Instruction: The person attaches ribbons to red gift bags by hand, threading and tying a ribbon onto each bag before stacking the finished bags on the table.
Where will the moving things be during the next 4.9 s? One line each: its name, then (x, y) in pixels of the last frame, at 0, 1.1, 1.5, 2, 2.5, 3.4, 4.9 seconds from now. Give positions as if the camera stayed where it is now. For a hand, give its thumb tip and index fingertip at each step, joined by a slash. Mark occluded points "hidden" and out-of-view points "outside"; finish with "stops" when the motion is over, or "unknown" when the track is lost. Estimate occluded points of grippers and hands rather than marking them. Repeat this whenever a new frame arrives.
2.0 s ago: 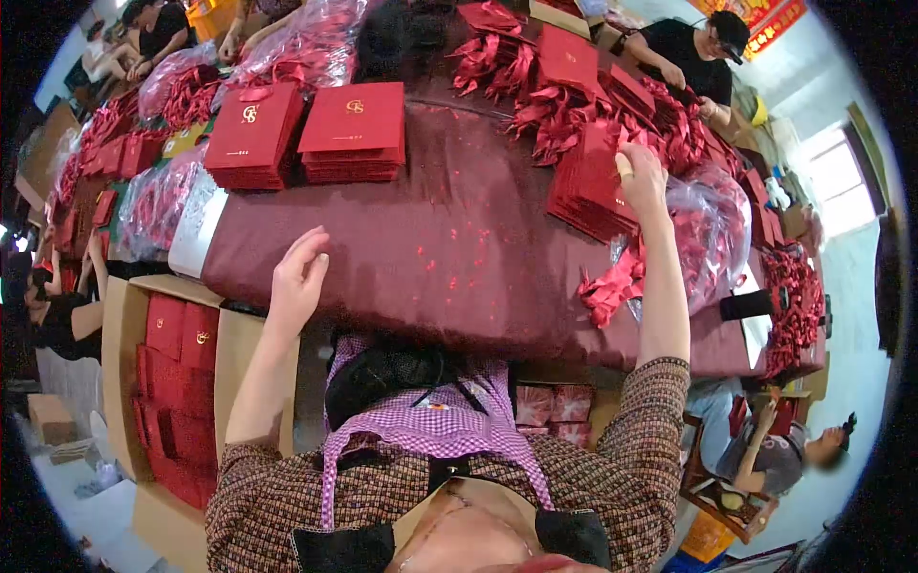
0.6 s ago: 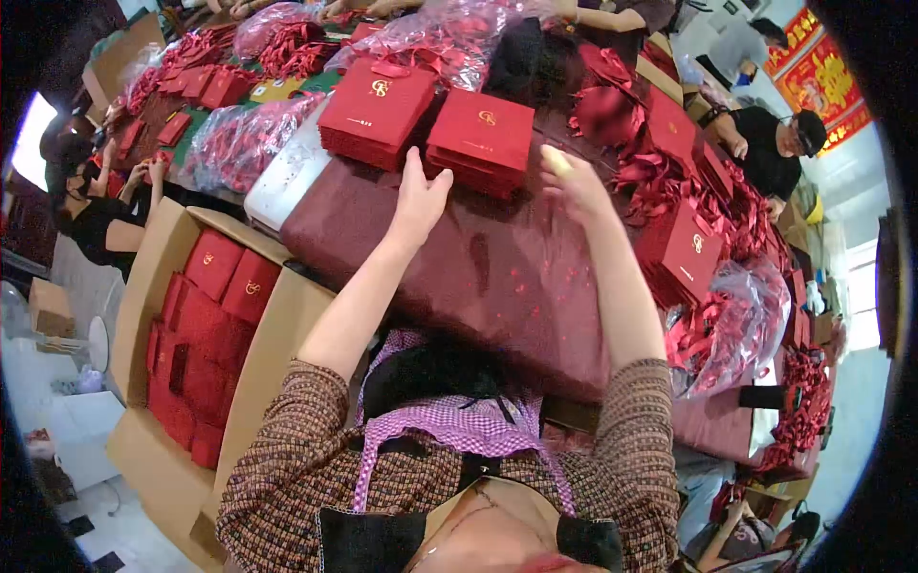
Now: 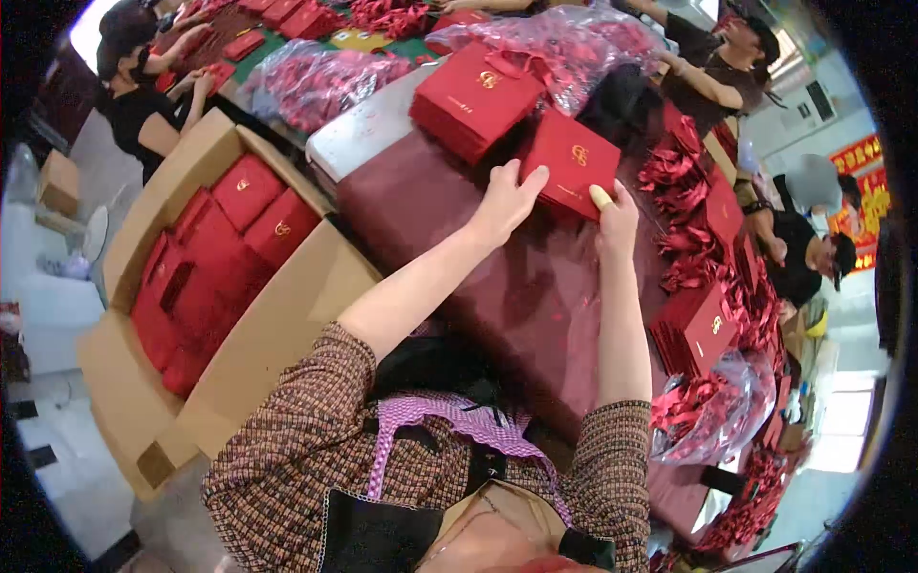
small stack of flat red gift bags: (571, 162) (569, 301) (556, 306) (578, 318) (542, 275) (546, 286) (549, 286)
red gift bag with gold logo: hidden hidden hidden hidden hidden (571, 308) (570, 327)
left hand: (537, 171)/(526, 168) (533, 313)/(552, 303) (527, 328)/(554, 321) (596, 303)/(617, 236) (505, 247)/(499, 234) (550, 299)/(552, 273) (567, 298)/(562, 285)
right hand: (593, 188)/(600, 172) (610, 323)/(616, 296) (576, 337)/(587, 306) (624, 328)/(631, 256) (562, 337)/(597, 301) (573, 358)/(601, 335) (642, 394)/(644, 393)

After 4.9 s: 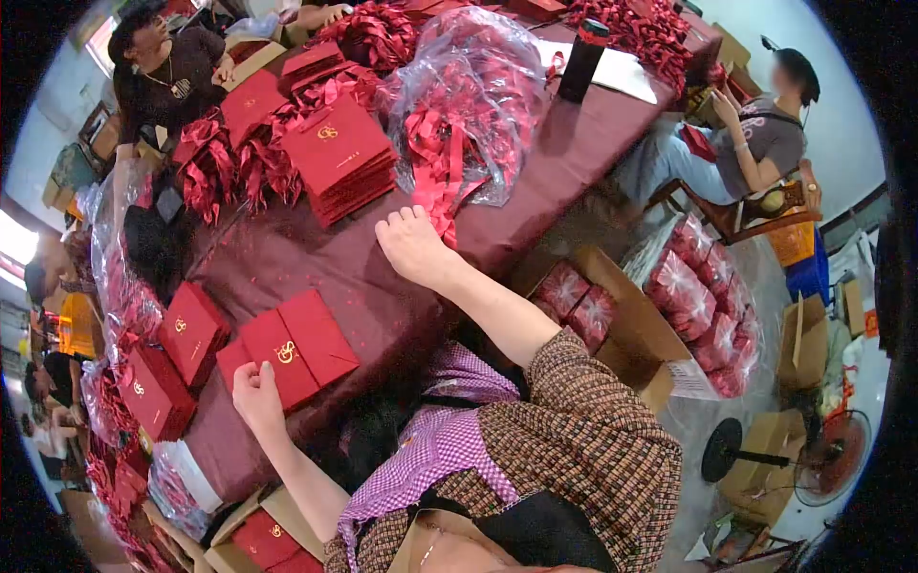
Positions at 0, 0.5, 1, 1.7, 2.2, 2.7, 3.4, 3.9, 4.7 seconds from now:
small stack of flat red gift bags: (273, 358) (253, 370) stops
red gift bag with gold logo: (298, 348) (315, 344) (319, 349) (323, 342) (312, 343) (320, 350) (337, 347) (341, 356) (326, 340)
red satin ribbon: (442, 222) (382, 207) (352, 243) (362, 249) (353, 243) (355, 246) (364, 238) (375, 254) (310, 302)
left hand: (263, 363)/(255, 364) (284, 355)/(271, 346) (292, 358)/(284, 353) (293, 348)/(279, 337) (288, 344)/(277, 333) (297, 342)/(280, 329) (277, 332)/(274, 323) (254, 327)/(261, 332) (294, 348)/(283, 347)
right hand: (392, 240)/(392, 236) (317, 269)/(308, 261) (298, 316)/(288, 307) (296, 312)/(290, 300) (293, 326)/(290, 316) (298, 325)/(300, 320) (306, 330)/(306, 312) (309, 316)/(307, 312) (300, 292)/(290, 285)

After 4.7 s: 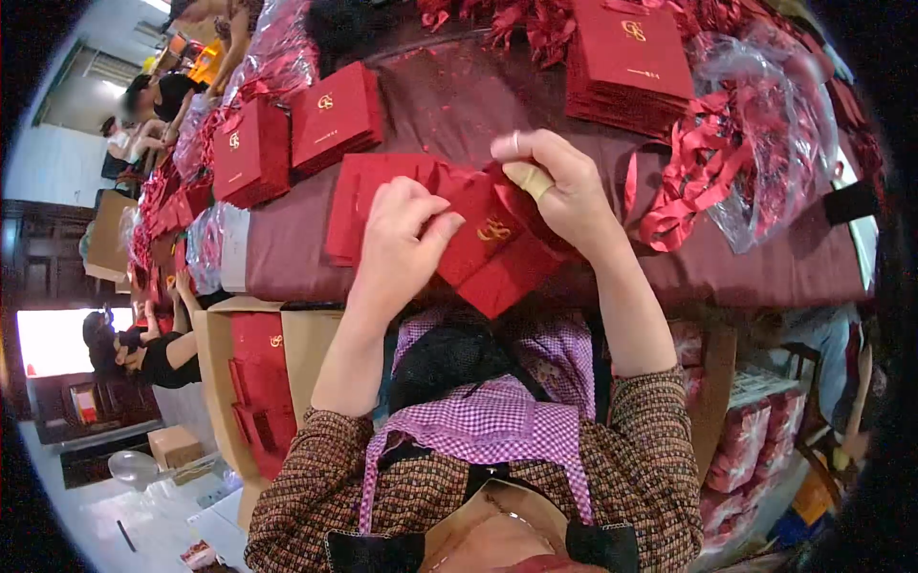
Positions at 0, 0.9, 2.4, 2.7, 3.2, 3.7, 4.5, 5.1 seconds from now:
red gift bag with gold logo: (499, 241) (454, 198) (472, 217) (473, 216) (465, 219) (463, 223) (465, 211) (461, 208)
red satin ribbon: (502, 179) (480, 192) (515, 189) (503, 204) (489, 199) (470, 216) (476, 186) (474, 188)
left hand: (453, 219)/(441, 208) (396, 193)/(387, 194) (413, 233)/(417, 205) (418, 235)/(418, 206) (421, 238)/(423, 209) (422, 241)/(426, 214) (425, 249)/(426, 217) (426, 258)/(426, 227)
right hand: (511, 166)/(506, 149) (405, 524)/(382, 498) (607, 227)/(587, 205) (591, 238)/(572, 206) (583, 221)/(573, 193) (502, 225)/(497, 216) (461, 244)/(457, 240) (452, 257)/(452, 253)

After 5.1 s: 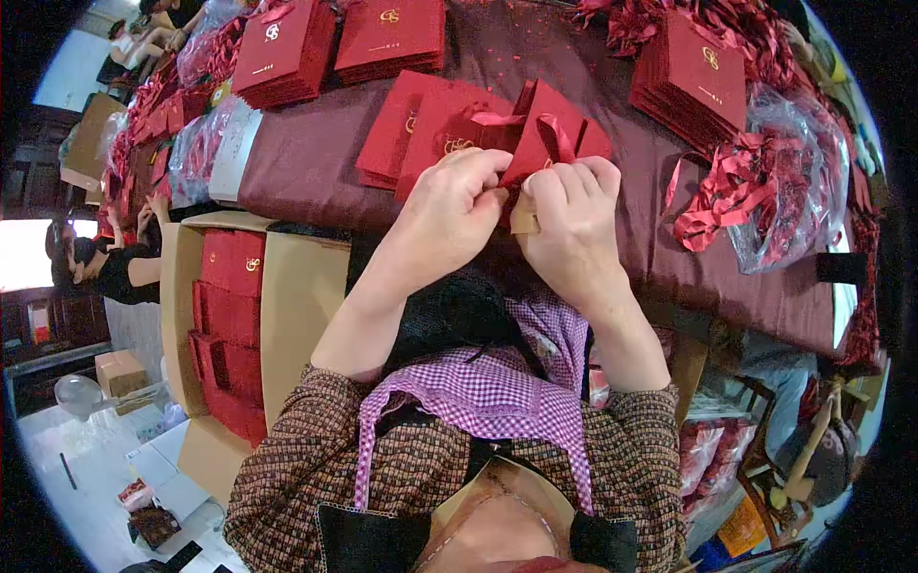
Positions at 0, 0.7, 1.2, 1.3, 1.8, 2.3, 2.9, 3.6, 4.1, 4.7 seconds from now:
red gift bag with gold logo: (552, 150) (561, 136) (564, 143) (571, 144) (560, 181) (570, 232) (567, 226) (557, 212) (606, 171) (546, 194)
red satin ribbon: (556, 138) (545, 120) (556, 125) (561, 127) (526, 138) (508, 178) (561, 186) (540, 153) (471, 97) (464, 108)
left hand: (496, 191)/(506, 159) (504, 198)/(511, 166) (508, 208)/(525, 183) (506, 203)/(523, 180) (522, 202)/(528, 191) (423, 125)/(437, 124) (524, 198)/(536, 191) (504, 180)/(520, 156) (525, 143)/(516, 120) (500, 156)/(504, 141)
right hand: (527, 197)/(535, 192) (540, 199)/(547, 191) (543, 207)/(551, 199) (549, 206)/(554, 203) (568, 204)/(547, 164) (592, 227)/(586, 218) (590, 158)/(602, 135) (614, 164)/(635, 135) (636, 234)/(628, 203) (676, 217)/(672, 197)

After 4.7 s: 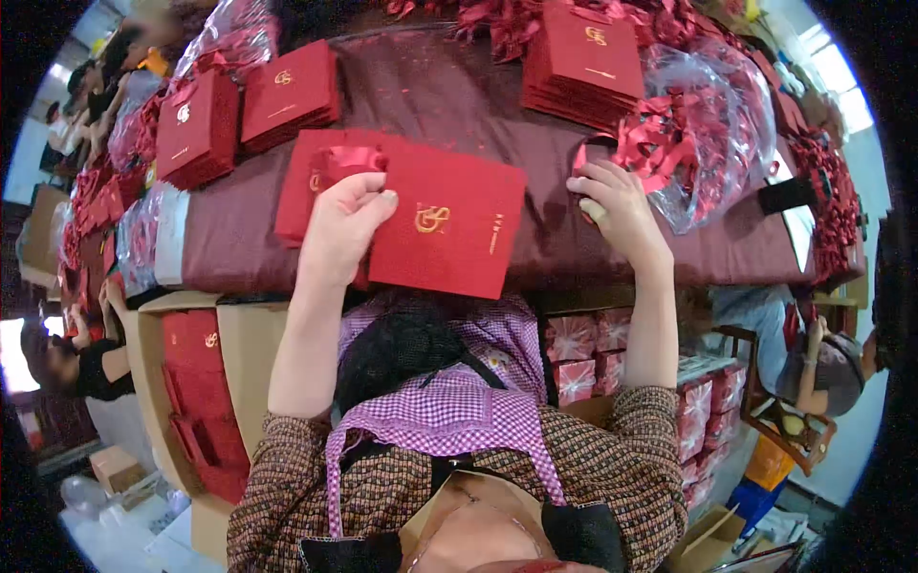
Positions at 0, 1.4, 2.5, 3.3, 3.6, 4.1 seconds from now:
red gift bag with gold logo: (445, 219) (448, 232) (489, 255) (482, 258) (473, 253) (489, 249)
red satin ribbon: (351, 159) (381, 181) hidden (398, 268) (391, 253) (449, 161)
red satin ribbon: (588, 150) (556, 187) (615, 203) (417, 185) (415, 186) (450, 190)
left hand: (393, 195)/(396, 179) (417, 218)/(413, 185) (435, 204)/(438, 196) (345, 163)/(361, 169) (335, 165)/(338, 166) (430, 253)/(422, 235)
right hand: (588, 202)/(579, 185) (443, 203)/(451, 196) (478, 203)/(463, 167) (495, 196)/(492, 187) (484, 183)/(484, 176) (485, 166)/(481, 160)

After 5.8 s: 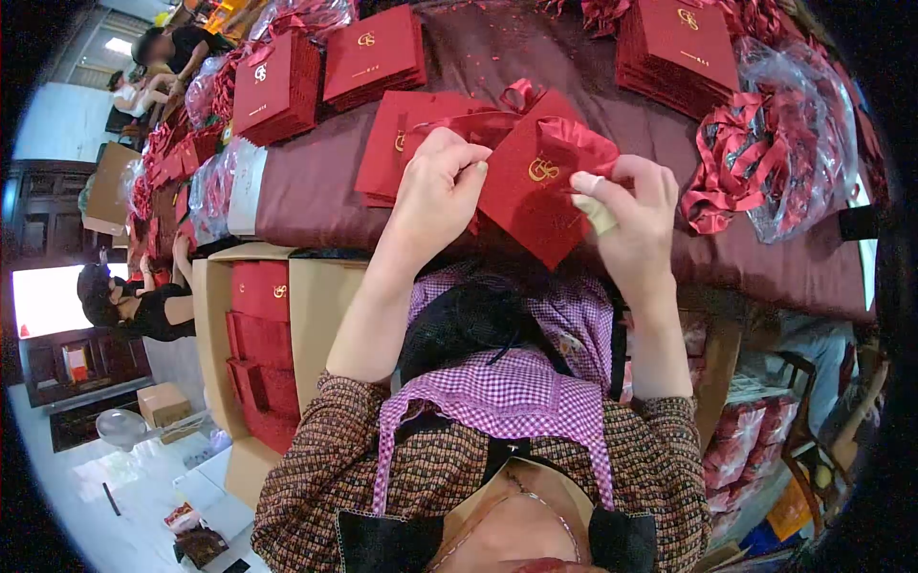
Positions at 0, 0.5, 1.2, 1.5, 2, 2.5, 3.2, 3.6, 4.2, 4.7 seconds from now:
red gift bag with gold logo: (545, 180) (539, 183) (535, 173) (534, 173) (537, 168) (537, 164) (535, 164) (549, 164) (565, 173) (564, 264)
red satin ribbon: (519, 96) (520, 96) (505, 98) (505, 98) (503, 97) (490, 95) (493, 96) (501, 104) (516, 110) hidden
red satin ribbon: (578, 140) (562, 139) (559, 139) (558, 138) (556, 138) (548, 131) (549, 134) (553, 146) (582, 153) (504, 203)
left hand: (481, 166)/(485, 155) (480, 165)/(482, 153) (480, 175)/(485, 165) (480, 179)/(487, 167) (485, 182)/(490, 168) (479, 179)/(488, 162) (484, 181)/(491, 165) (492, 193)/(500, 179) (511, 206)/(516, 196) (437, 146)/(451, 153)
right hand: (581, 201)/(584, 182) (545, 206)/(542, 189) (530, 194)/(531, 181) (526, 193)/(532, 183) (524, 194)/(529, 186) (535, 201)/(533, 193) (520, 196)/(527, 195) (518, 200)/(525, 199) (547, 222)/(554, 203) (583, 238)/(587, 235)

